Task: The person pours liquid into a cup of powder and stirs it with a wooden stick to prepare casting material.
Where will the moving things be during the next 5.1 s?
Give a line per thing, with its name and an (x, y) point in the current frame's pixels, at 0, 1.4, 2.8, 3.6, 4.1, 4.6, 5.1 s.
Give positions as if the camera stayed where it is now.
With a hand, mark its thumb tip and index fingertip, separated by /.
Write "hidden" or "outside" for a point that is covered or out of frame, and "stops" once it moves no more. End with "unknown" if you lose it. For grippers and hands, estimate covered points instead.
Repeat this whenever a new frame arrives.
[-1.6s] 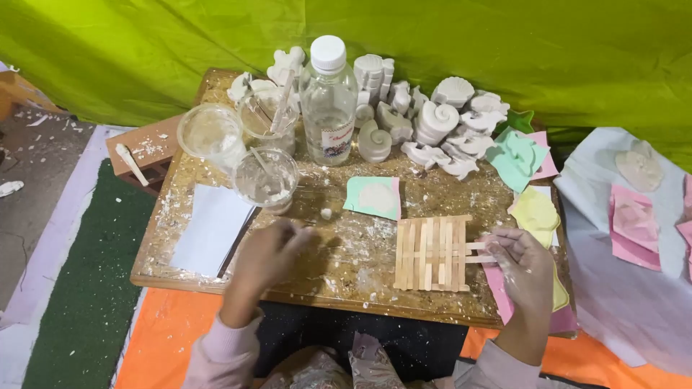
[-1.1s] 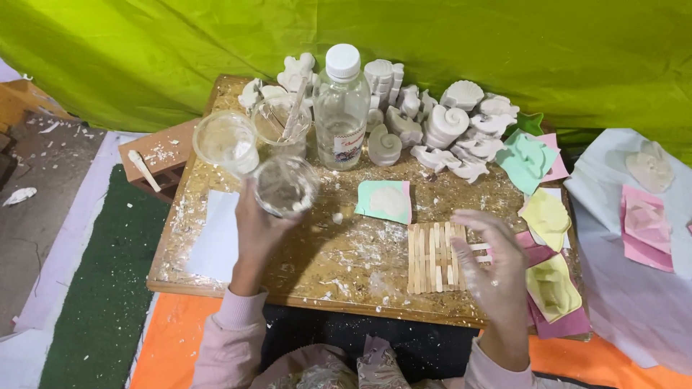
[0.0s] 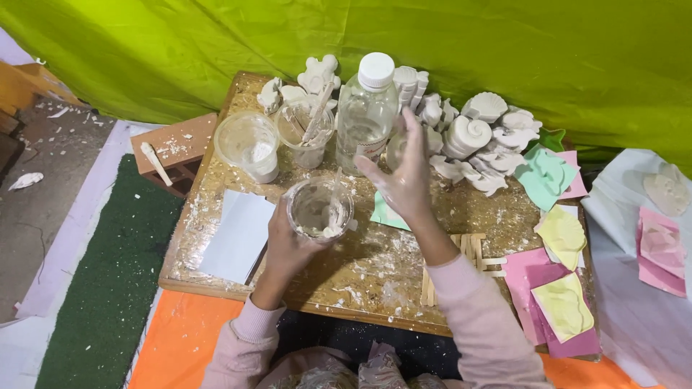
clear plastic water bottle: (365, 122) (397, 208) (399, 207) (397, 206) (396, 205) (385, 191) (394, 166)
white bottle cap: (376, 69) (353, 176) (258, 218) (263, 219) (262, 218) (304, 170) (375, 115)
left hand: (344, 233)/(309, 191) (336, 193)/(351, 155) (232, 212)/(278, 207) (236, 213)/(281, 207) (236, 212)/(280, 203) (313, 183)/(305, 147) (368, 139)/(376, 112)
right hand: (351, 154)/(401, 108) (396, 253)/(397, 161) (413, 240)/(403, 171) (415, 240)/(402, 168) (418, 237)/(403, 167) (383, 234)/(395, 148) (378, 202)/(410, 119)

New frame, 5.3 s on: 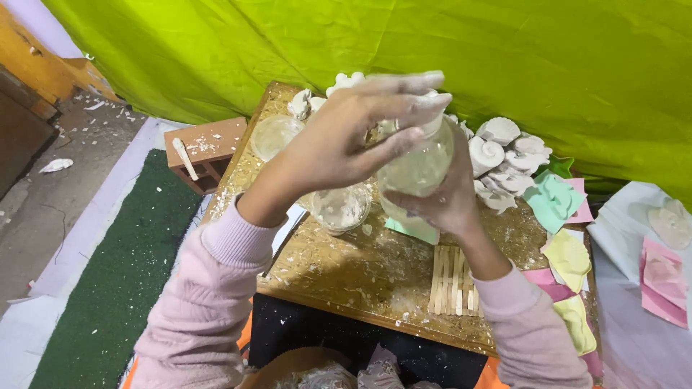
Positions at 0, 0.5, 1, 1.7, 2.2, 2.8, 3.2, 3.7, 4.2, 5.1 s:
clear plastic water bottle: (415, 164) (388, 143) (385, 147) (384, 140) stops
white bottle cap: (427, 113) (405, 94) (402, 101) stops
wooden craft stick: hidden hidden hidden (327, 85) (350, 153) (335, 176) (320, 185) (323, 181) (333, 177) (341, 165)
left hand: (422, 138)/(441, 113) (370, 79)/(374, 62) (349, 122)/(347, 111) (323, 78)/(318, 82) (347, 154)/(348, 151) (322, 192)/(317, 185) (324, 192)/(318, 187) (327, 191)/(326, 178) (332, 186)/(326, 183) (340, 179)/(339, 176)
right hand: (384, 198)/(428, 114) (365, 165)/(408, 99) (362, 169)/(402, 109) (424, 126)/(450, 98) (374, 158)/(376, 138) (354, 180)/(350, 178) (377, 181)/(373, 179) (379, 179)/(375, 179) (353, 179)/(355, 178) (374, 182)/(374, 185)

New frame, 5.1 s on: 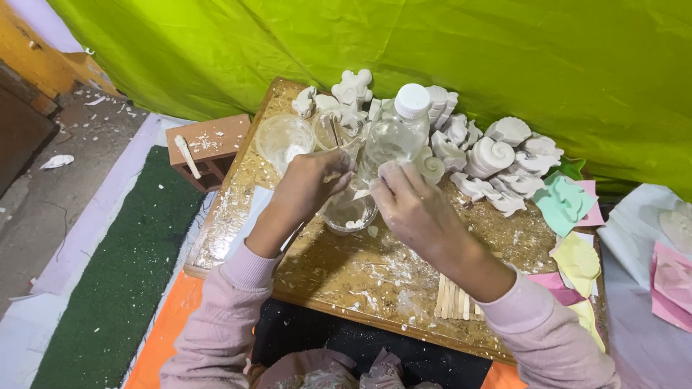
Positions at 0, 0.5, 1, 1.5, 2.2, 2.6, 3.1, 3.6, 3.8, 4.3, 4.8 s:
wooden craft stick: (349, 164) (355, 168) (355, 169) (352, 171) (348, 189) hidden hidden hidden hidden hidden hidden
left hand: (348, 179)/(347, 175) (343, 183)/(347, 181) (343, 183)/(346, 183) (341, 187)/(345, 182) (329, 197)/(338, 192) (325, 207)/(336, 201) (322, 214)/(334, 205) (317, 212)/(333, 206) (317, 214)/(333, 209) (316, 216)/(331, 210) (314, 210)/(328, 203)
right hand: (384, 182)/(383, 185) (371, 196)/(371, 199) (369, 200)/(365, 198) (363, 203)/(362, 208) (404, 204)/(402, 210) (372, 204)/(371, 210) (380, 187)/(376, 198) (375, 183)/(380, 198) (355, 185)/(352, 196) (363, 192)/(364, 204) (369, 193)/(370, 199)

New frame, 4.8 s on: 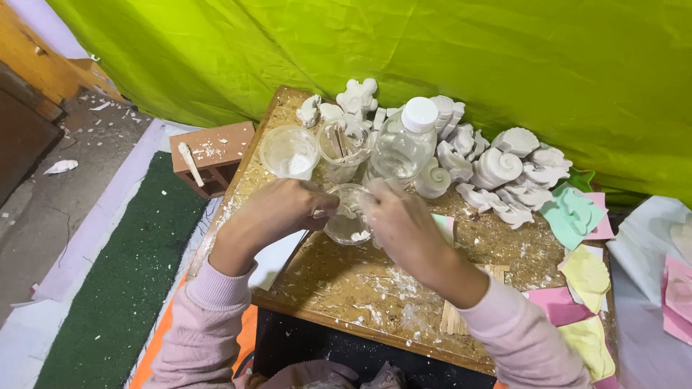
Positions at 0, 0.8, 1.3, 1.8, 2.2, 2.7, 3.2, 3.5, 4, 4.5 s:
plaster-coated wooden stirring stick: hidden hidden (372, 206) (376, 203) (377, 207) (393, 198) (376, 219) (374, 210) (388, 198) (376, 209)
left hand: (318, 220)/(332, 213) (325, 214)/(336, 204) (332, 203)/(330, 190) (338, 202)/(335, 185) (337, 200)/(337, 184) (335, 202)/(338, 188) (334, 201)/(332, 189) (335, 199)/(334, 187) (332, 201)/(328, 196) (331, 194)/(333, 189)
right hand: (373, 203)/(374, 208) (376, 202)/(375, 213) (384, 205)/(380, 210) (406, 195)/(390, 197) (405, 203)/(392, 206) (427, 197)/(415, 199) (403, 219)/(391, 222) (401, 208)/(388, 213) (423, 201)/(413, 201) (395, 213)/(390, 215)

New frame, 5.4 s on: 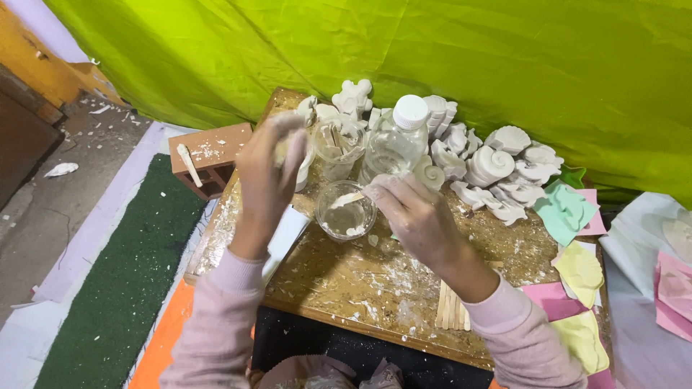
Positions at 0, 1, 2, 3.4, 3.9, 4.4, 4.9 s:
clear plastic mixing cup: (346, 212) (372, 240) (385, 246) (368, 246) (367, 242) (374, 242) (374, 239)
plaster-coated wooden stirring stick: (351, 199) (386, 225) (403, 231) hidden (371, 234) (383, 249) (371, 258)
left hand: (304, 131)/(303, 118) (384, 266)/(375, 214) (381, 276)/(378, 225) (377, 261)/(374, 224) (373, 259)/(370, 224) (375, 261)/(374, 223) (383, 264)/(378, 223)
right hand: (382, 187)/(370, 189) (400, 237)/(406, 237) (426, 248)/(421, 241) (383, 234)/(381, 237) (389, 236)/(389, 237) (393, 263)/(396, 266) (386, 267)/(392, 276)

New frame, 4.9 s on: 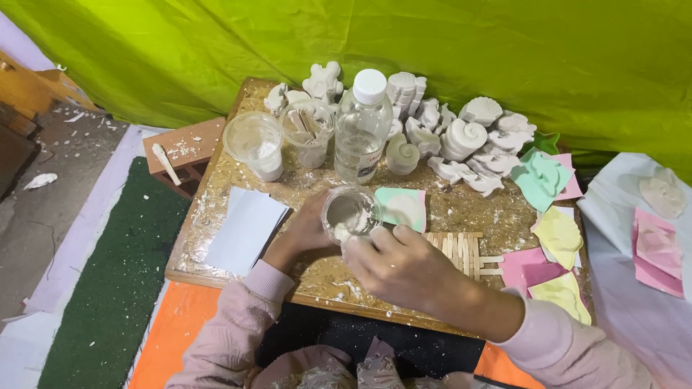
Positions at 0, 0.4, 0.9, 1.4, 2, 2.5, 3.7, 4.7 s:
plaster-coated wooden stirring stick: (345, 234) (345, 229) (355, 228) (354, 241) (364, 211) hidden (359, 218) hidden
left hand: (362, 242)/(355, 202) (355, 242)/(350, 200) (358, 242)/(355, 201) (360, 230)/(348, 193) (354, 245)/(351, 201) (357, 243)/(356, 207) (353, 239)/(351, 208) (354, 240)/(348, 214)
right hand: (360, 242)/(368, 251) (364, 230)/(369, 235) (373, 227)/(370, 227) (383, 274)/(375, 245) (388, 218)/(376, 208) (360, 221)/(362, 222) (376, 221)/(382, 225) (358, 217)/(367, 221)

